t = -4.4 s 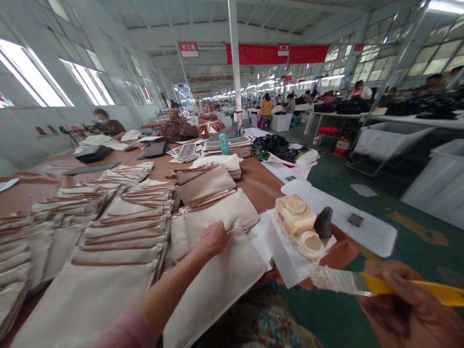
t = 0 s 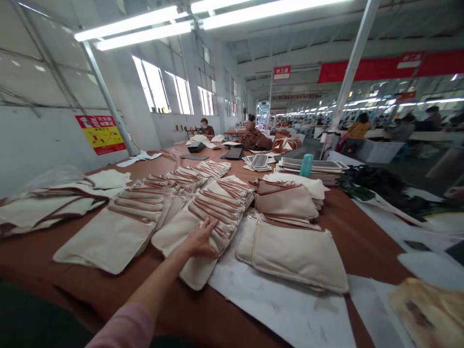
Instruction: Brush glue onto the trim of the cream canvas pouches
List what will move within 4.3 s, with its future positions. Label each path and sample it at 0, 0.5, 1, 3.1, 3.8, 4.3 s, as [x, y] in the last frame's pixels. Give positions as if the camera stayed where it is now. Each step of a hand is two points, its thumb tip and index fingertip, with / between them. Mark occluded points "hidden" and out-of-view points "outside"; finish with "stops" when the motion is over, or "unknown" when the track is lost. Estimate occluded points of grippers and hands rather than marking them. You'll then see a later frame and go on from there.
yellow-handled glue brush: hidden hidden outside [318, 284] outside hidden
cream canvas pouch: [185, 246] [190, 249] [190, 249] [227, 201] [236, 206] [236, 206]
cream canvas pouch: [299, 255] [299, 255] [299, 255] [299, 255] [315, 266] [299, 288]
overlapping row of cream pouches: [216, 208] [219, 208] [219, 208] [238, 177] [244, 181] [244, 181]
stained white paper sheet: [279, 304] [299, 310] [291, 347] outside stops
left hand: [212, 257]/[216, 221] [251, 310]/[258, 308] outside [246, 207]/[245, 204] [286, 267]/[265, 235] [287, 259]/[293, 242]

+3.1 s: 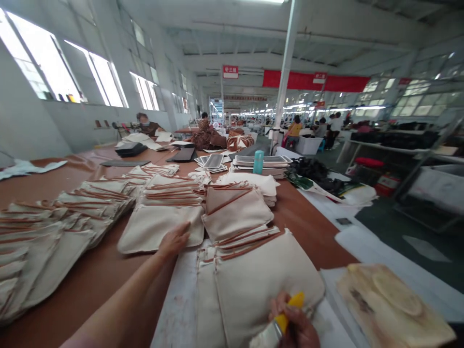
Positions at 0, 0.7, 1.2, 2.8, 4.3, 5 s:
yellow-handled glue brush: [279, 324] hidden hidden outside hidden hidden
cream canvas pouch: [160, 228] [166, 247] stops
cream canvas pouch: [265, 285] [275, 293] [258, 342] outside outside outside
left hand: [191, 229]/[191, 224] [239, 317]/[211, 272] [239, 306]/[245, 274] outside outside outside

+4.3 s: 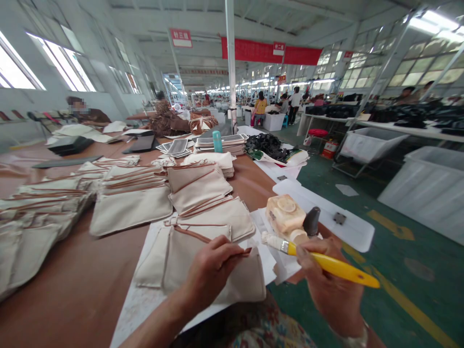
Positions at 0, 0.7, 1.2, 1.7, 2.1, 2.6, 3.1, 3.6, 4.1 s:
yellow-handled glue brush: [312, 257] [325, 280] [342, 272] [355, 267] [324, 259] [338, 265] [323, 266] [320, 264] [273, 252]
cream canvas pouch: [218, 273] [208, 257] [258, 227] [203, 276] [206, 277] [205, 276] [203, 283] [206, 280] [212, 300]
left hand: [239, 256]/[246, 256] [243, 271]/[249, 271] [224, 181]/[238, 199] [212, 233]/[211, 233] [227, 236]/[224, 228] [218, 245]/[216, 249] [217, 249]/[220, 247] [231, 237]/[226, 237] [233, 261]/[232, 258]
right hand: [300, 249]/[300, 252] [312, 278]/[312, 293] unknown

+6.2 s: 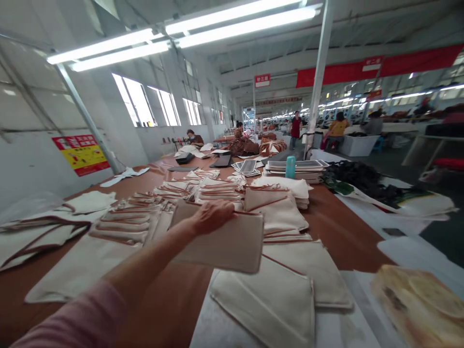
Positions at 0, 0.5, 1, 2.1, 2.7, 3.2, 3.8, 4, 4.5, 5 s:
cream canvas pouch: [218, 240] [216, 220] stops
cream canvas pouch: [267, 300] [267, 300] [269, 300] outside outside outside [270, 316] [271, 320] outside outside
left hand: [236, 216]/[229, 215] [280, 254]/[281, 248] [306, 276]/[296, 278] outside outside unknown

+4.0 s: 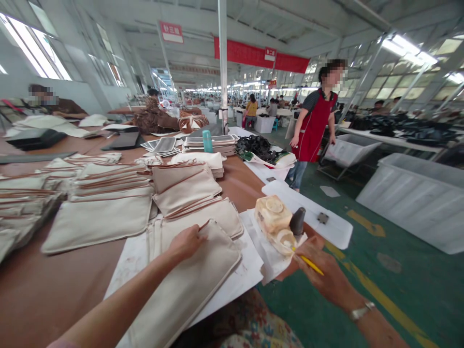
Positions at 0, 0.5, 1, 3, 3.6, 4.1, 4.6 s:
yellow-handled glue brush: [304, 259] [328, 260] [287, 257] hidden hidden [314, 244] [280, 259]
cream canvas pouch: [185, 282] [199, 289] [216, 313] [78, 232] [88, 230] stops
cream canvas pouch: [210, 216] [210, 216] [210, 216] [210, 216] [199, 222] [214, 246] [219, 288]
left hand: [204, 233]/[199, 236] [217, 232]/[217, 240] [235, 258]/[232, 262] [119, 189]/[120, 186] [216, 204]/[211, 206] [226, 228]/[227, 228] [230, 259]/[235, 263]
right hand: [301, 256]/[297, 257] [318, 254]/[319, 255] [281, 249]/[280, 253] unknown

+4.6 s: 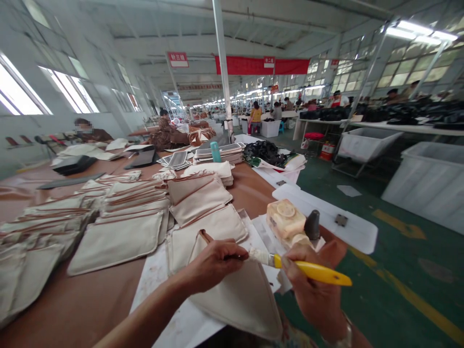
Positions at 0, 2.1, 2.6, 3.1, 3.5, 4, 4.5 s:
yellow-handled glue brush: [294, 265] [355, 267] [309, 266] [302, 264] [300, 269] [293, 260] [288, 265]
cream canvas pouch: [233, 292] [197, 305] [205, 305] [205, 306] [204, 316] [210, 326] [216, 335]
left hand: [244, 266]/[249, 270] [196, 237]/[189, 245] [223, 256]/[219, 254] [228, 263]/[222, 253] [229, 274]/[225, 262] [233, 274]/[232, 277] [238, 282]/[236, 283]
right hand: [289, 260]/[289, 262] [351, 261]/[356, 261] [303, 257]/[306, 261] [295, 255]/[297, 259] [295, 259]/[296, 264] [288, 252]/[290, 256] [274, 259]/[275, 266]

